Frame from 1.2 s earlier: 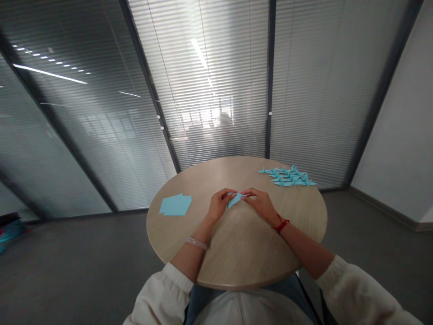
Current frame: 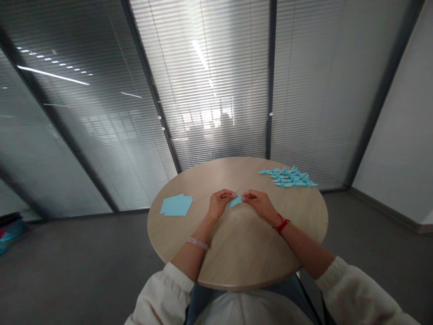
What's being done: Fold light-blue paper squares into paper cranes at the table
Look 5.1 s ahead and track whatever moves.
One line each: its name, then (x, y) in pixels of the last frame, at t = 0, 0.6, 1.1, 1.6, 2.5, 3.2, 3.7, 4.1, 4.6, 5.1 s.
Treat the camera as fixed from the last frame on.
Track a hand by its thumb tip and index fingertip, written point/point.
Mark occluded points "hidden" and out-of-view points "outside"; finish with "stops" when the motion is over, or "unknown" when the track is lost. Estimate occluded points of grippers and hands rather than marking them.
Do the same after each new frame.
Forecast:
partly folded light-blue paper: (235, 200) (236, 201) (238, 199) (240, 196) (239, 196) (236, 204) (240, 209) (240, 210) (235, 204) (239, 202)
left hand: (237, 195)/(235, 195) (236, 194)/(236, 195) (236, 195)/(236, 201) (238, 199)/(238, 204) (235, 196)/(237, 198) (235, 195)/(234, 200) (240, 201)/(239, 204) (240, 201)/(239, 205) (235, 196)/(235, 200) (242, 206)/(242, 197)
right hand: (243, 199)/(242, 199) (243, 199)/(242, 199) (244, 198)/(244, 197) (246, 195)/(246, 195) (244, 197)/(246, 196) (240, 206)/(241, 204) (240, 204)/(240, 207) (240, 204)/(240, 208) (240, 204)/(241, 209) (242, 197)/(246, 205)

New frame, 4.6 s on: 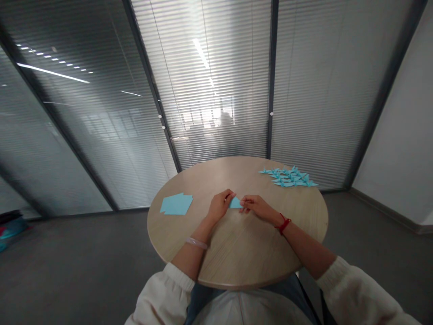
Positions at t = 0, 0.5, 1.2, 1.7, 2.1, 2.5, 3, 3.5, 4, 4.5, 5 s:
left hand: (235, 195)/(236, 200) (242, 206)/(242, 197) (234, 192)/(235, 195) (234, 194)/(236, 195) (237, 197)/(238, 193) (238, 203)/(238, 196) (239, 204)/(238, 198) (237, 197)/(239, 194) (240, 201)/(239, 189) (237, 197)/(235, 188) (233, 192)/(229, 186)
right hand: (240, 203)/(241, 209) (242, 197)/(246, 204) (244, 204)/(237, 201) (241, 202)/(239, 204) (243, 200)/(244, 201) (247, 193)/(249, 194) (246, 200)/(246, 197) (248, 197)/(244, 197) (243, 199)/(241, 198) stops

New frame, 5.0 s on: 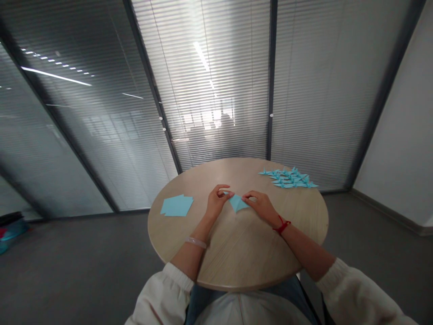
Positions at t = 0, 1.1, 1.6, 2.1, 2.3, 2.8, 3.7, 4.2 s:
left hand: (233, 194)/(229, 187) (233, 194)/(228, 186) (227, 188)/(231, 186) (240, 205)/(242, 193) (241, 206)/(241, 192) (239, 204)/(238, 190) (234, 198)/(237, 197) (238, 201)/(238, 199)
right hand: (244, 198)/(242, 200) (243, 198)/(242, 195) (243, 199)/(242, 204) (248, 194)/(245, 201) (247, 195)/(247, 203) (245, 195)/(244, 190) (251, 192)/(247, 190) (246, 198)/(244, 196)

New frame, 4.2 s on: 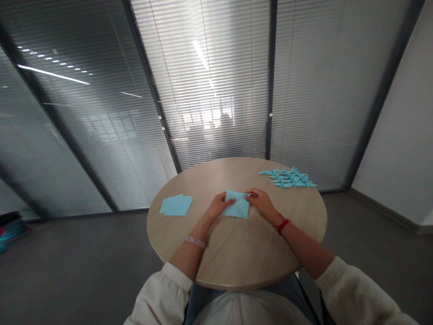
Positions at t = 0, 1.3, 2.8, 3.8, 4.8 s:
left hand: (237, 201)/(237, 198) (228, 190)/(232, 194) (235, 195)/(234, 201) (234, 193)/(231, 196) (231, 191)/(230, 198)
right hand: (245, 197)/(244, 195) (241, 203)/(235, 202) (238, 204)/(242, 210) (237, 212)/(241, 215) (236, 214)/(244, 216)

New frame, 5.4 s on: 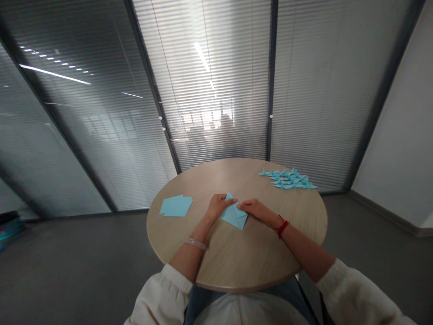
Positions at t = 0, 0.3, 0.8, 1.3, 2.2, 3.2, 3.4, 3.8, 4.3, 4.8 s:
partly folded light-blue paper: (234, 214) (234, 214) (235, 214) (234, 215) (234, 214) (245, 207) (245, 207) (240, 212) (233, 199) (236, 199)
left hand: (238, 200)/(231, 206) (238, 200)/(231, 206) (239, 201)/(230, 207) (239, 204)/(236, 205) (236, 197)/(234, 205) (238, 201)/(237, 206) (239, 203)/(238, 208) (240, 206)/(237, 212) (232, 197)/(232, 201) (238, 202)/(238, 204)
right hand: (237, 208)/(244, 215) (238, 207)/(246, 214) (239, 208)/(247, 213) (239, 208)/(248, 214) (239, 206)/(245, 213) (250, 194)/(248, 197) (249, 193)/(248, 196) (244, 199)/(238, 193) (240, 209)/(235, 205) (241, 201)/(243, 203)

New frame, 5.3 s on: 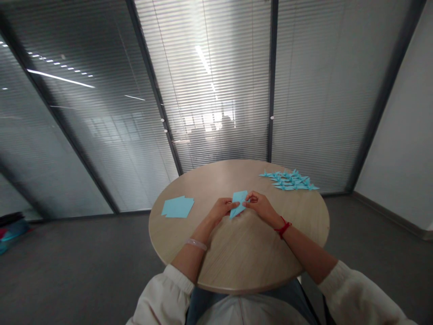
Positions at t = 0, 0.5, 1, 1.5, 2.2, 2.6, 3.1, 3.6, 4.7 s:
partly folded light-blue paper: (239, 202) (239, 203) (240, 204) (242, 204) (245, 195) (243, 199) (241, 205) stops
left hand: (240, 204)/(241, 206) (242, 206)/(243, 207) (243, 208)/(242, 208) (245, 211)/(241, 203) (240, 202)/(238, 201) (235, 196)/(232, 195) (235, 196)/(234, 194) (231, 192)/(234, 193) (237, 196)/(234, 202)
right hand: (243, 204)/(247, 202) (244, 205)/(247, 194) (243, 206)/(247, 193) (243, 205)/(244, 201) (250, 196)/(247, 194) (246, 201)/(244, 199) (243, 207)/(244, 209) stops

